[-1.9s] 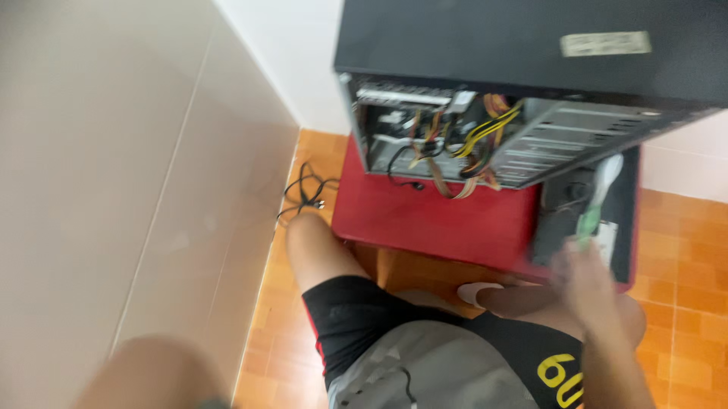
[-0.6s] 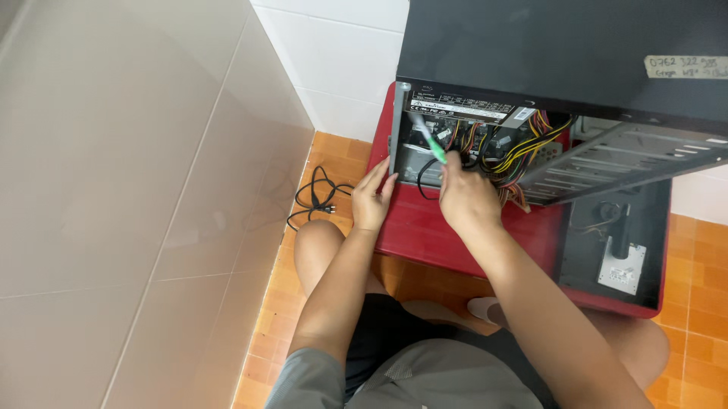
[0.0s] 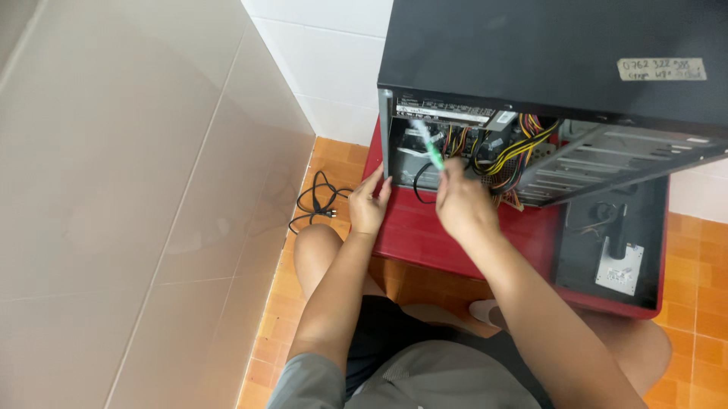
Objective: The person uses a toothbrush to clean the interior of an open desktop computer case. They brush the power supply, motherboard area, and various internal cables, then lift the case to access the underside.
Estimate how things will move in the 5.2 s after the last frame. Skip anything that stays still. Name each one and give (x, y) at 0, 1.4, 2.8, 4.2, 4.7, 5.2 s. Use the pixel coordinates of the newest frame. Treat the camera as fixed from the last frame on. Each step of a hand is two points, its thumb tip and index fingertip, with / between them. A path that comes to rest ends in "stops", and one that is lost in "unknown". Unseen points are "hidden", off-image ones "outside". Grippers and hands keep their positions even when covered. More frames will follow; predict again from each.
green and white toothbrush: (435, 155) (430, 167) (424, 144) (448, 163) (437, 158) (465, 151)
left hand: (389, 178)/(385, 163) (389, 178)/(386, 166) (389, 175)/(378, 142) stops
right hand: (440, 177)/(441, 176) (438, 192)/(442, 188) (439, 180)/(427, 144) (449, 204)/(450, 180) (441, 196)/(443, 178) (460, 185)/(467, 167)

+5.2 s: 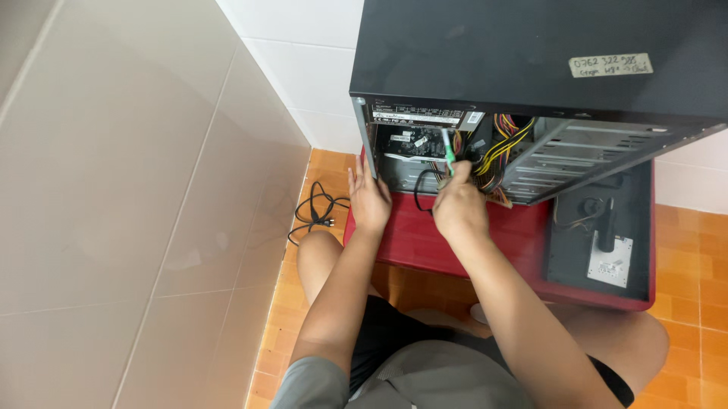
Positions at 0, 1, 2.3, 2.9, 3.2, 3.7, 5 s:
green and white toothbrush: (449, 155) (445, 161) (435, 154) (452, 150) (423, 148) (432, 147) (406, 161)
right hand: (446, 188)/(452, 169) (451, 188)/(453, 170) (438, 176)/(440, 161) (452, 164)/(455, 151) (427, 168)/(428, 156) (435, 163)/(437, 153) (413, 177)/(412, 167)

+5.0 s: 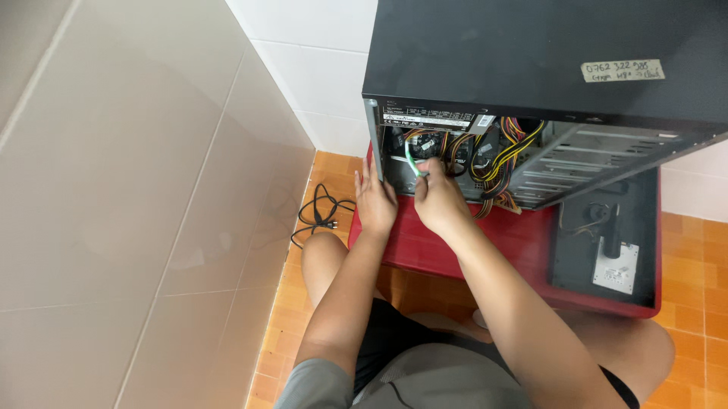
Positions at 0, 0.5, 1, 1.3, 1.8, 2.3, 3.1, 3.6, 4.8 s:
green and white toothbrush: (413, 162) (414, 168) (408, 158) (411, 184) (413, 179) (411, 193) (443, 175) (441, 179) (454, 186)
right hand: (421, 179)/(419, 168) (421, 186)/(417, 174) (418, 182)/(413, 169) (428, 201)/(422, 191) (429, 199)/(422, 192) (426, 211)/(423, 204) (456, 202)/(452, 191) (453, 209)/(450, 198) (456, 216)/(459, 191)

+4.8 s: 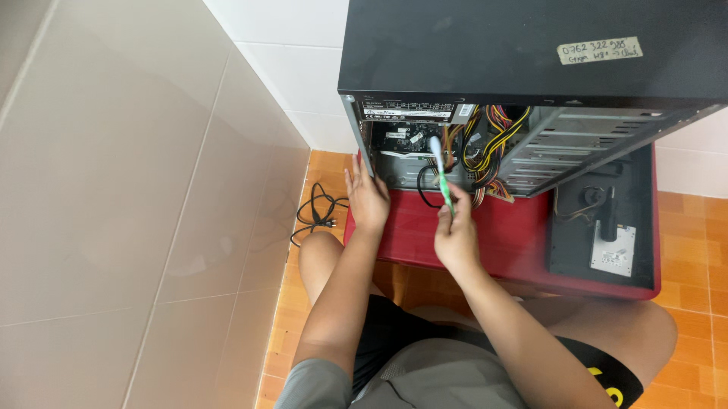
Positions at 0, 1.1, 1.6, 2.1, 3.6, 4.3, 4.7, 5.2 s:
green and white toothbrush: (444, 181) (439, 173) (440, 175) (450, 212) (557, 221) (587, 157) (588, 156) (556, 175)
bundle of multicolored power cables: (485, 155) (485, 155) (485, 155) (485, 155) (444, 166) stops
left hand: (376, 179)/(363, 154) (376, 180)/(363, 155) (376, 179)/(363, 154) (392, 201)/(379, 179) (423, 183)/(428, 184) (423, 186)/(428, 182) (429, 187)/(430, 178) (433, 193)/(431, 182)
right hand: (447, 211)/(450, 185) (445, 203)/(446, 184) (445, 202)/(446, 184) (459, 239)/(458, 220) (566, 237)/(564, 227) (606, 165)/(612, 165) (603, 169)/(605, 169) (557, 193)/(557, 191)

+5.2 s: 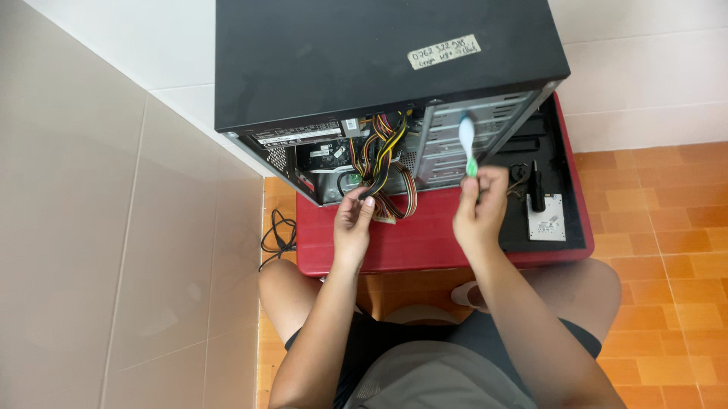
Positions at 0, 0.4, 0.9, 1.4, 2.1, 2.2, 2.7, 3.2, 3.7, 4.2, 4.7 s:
green and white toothbrush: (471, 162) (463, 167) (471, 165) (488, 177) (441, 182) (457, 186) (464, 190) (470, 195) (449, 206) (464, 178) (455, 183)
left hand: (370, 201)/(367, 191) (372, 203)/(366, 187) (353, 227)/(372, 233) (327, 236)/(343, 251) (295, 246)/(293, 236) (291, 245)/(290, 234) (295, 244)/(294, 236) stops
right hand: (475, 180)/(475, 177) (466, 181)/(466, 178) (473, 178)/(463, 181) (486, 191)/(475, 196) (447, 195)/(445, 195) (458, 198)/(455, 197) (462, 204)/(455, 208) (468, 207)/(458, 211) (449, 219)/(442, 225) (477, 187)/(481, 188) (474, 189)/(480, 189)

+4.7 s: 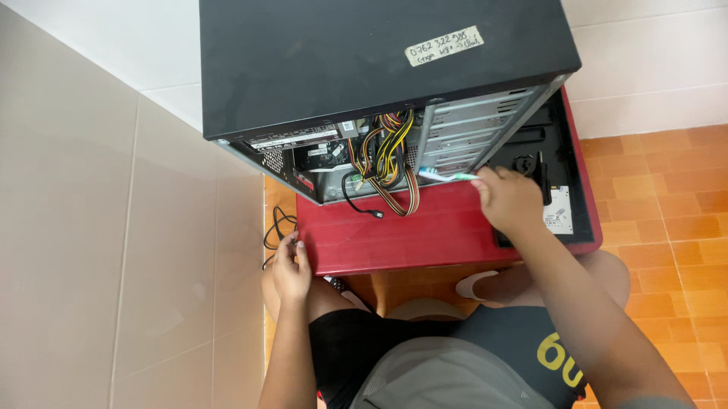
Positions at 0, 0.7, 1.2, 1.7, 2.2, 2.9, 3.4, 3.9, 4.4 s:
green and white toothbrush: (456, 177) (467, 188) (485, 188) (598, 86) (519, 84) (632, 77) (621, 108) (560, 140) (517, 164)
right hand: (476, 183)/(482, 183) (482, 194)/(490, 204) (502, 196)/(499, 194) (636, 86)/(616, 81) (559, 86)/(549, 75) (668, 100)/(646, 87) (656, 135)/(649, 111) (580, 158)/(576, 143) (531, 185)/(532, 167)

